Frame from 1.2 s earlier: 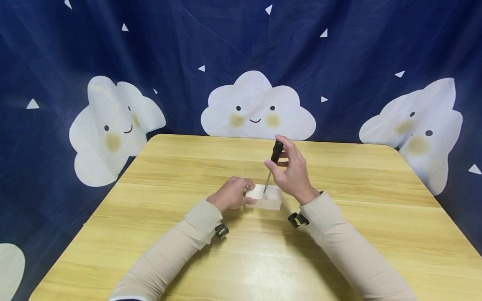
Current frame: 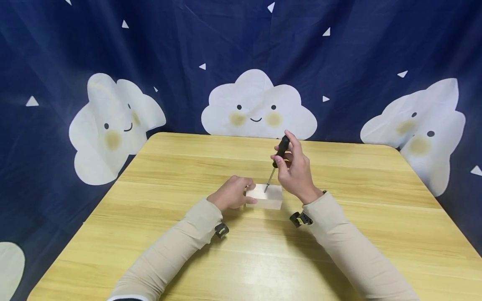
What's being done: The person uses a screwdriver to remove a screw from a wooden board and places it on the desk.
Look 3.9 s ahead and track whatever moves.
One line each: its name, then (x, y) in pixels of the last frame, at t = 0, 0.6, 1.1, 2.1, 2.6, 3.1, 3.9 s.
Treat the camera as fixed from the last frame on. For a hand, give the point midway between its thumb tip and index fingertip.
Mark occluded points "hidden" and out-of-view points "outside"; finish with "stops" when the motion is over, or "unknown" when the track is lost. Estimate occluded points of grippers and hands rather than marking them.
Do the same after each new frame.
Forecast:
black-handled screwdriver: (279, 156) (288, 153) (302, 156) (305, 161) (305, 163) (308, 168) (303, 195)
left hand: (254, 198) (255, 198) (263, 190) (268, 187) (262, 185) (244, 183) (228, 197)
right hand: (279, 144) (287, 142) (303, 146) (305, 152) (306, 152) (306, 166) (296, 195)

